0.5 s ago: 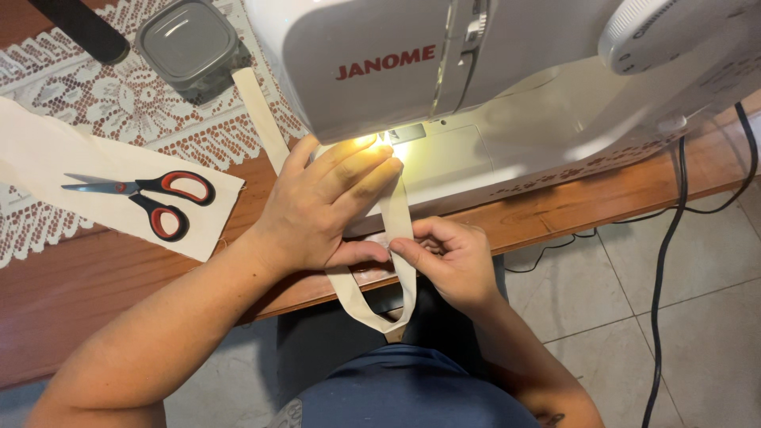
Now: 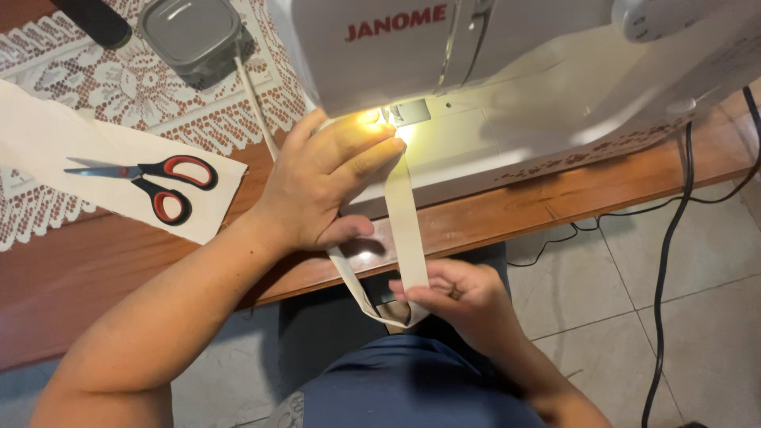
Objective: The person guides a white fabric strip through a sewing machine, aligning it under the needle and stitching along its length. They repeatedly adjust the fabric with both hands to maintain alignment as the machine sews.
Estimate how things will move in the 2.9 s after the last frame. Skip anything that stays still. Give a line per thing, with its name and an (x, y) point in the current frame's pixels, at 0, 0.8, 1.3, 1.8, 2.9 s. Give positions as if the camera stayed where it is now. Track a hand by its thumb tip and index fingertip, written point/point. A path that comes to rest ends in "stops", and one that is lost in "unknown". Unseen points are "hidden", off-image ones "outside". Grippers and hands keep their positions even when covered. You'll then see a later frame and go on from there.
left hand: (367, 232)/(398, 146) (365, 246)/(400, 163) (378, 252)/(403, 169) (383, 252)/(405, 165) (389, 249)/(404, 159)
right hand: (407, 292)/(401, 280) (408, 282)/(410, 276) (400, 278)/(389, 280) stops

